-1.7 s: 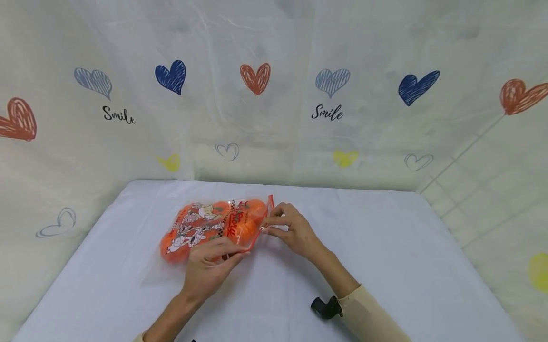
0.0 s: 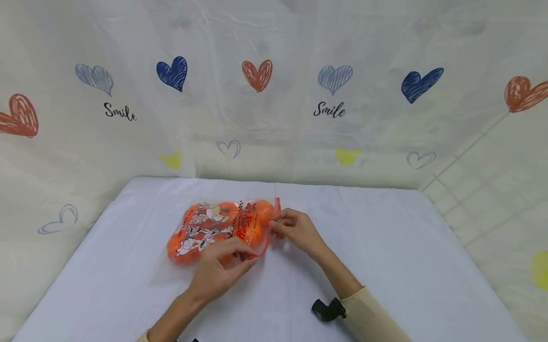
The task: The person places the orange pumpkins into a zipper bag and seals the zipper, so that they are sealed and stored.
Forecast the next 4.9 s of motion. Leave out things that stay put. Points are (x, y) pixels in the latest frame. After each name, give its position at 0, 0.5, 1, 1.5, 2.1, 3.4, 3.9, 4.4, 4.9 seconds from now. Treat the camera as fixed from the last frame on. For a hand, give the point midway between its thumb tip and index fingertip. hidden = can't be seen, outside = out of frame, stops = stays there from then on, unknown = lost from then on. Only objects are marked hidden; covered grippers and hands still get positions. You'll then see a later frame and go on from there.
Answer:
left hand: (263, 259) (277, 266) (273, 258) (276, 265) (275, 265) (276, 266) stops
right hand: (277, 226) (280, 226) (280, 224) (284, 219) (284, 217) (285, 210) stops

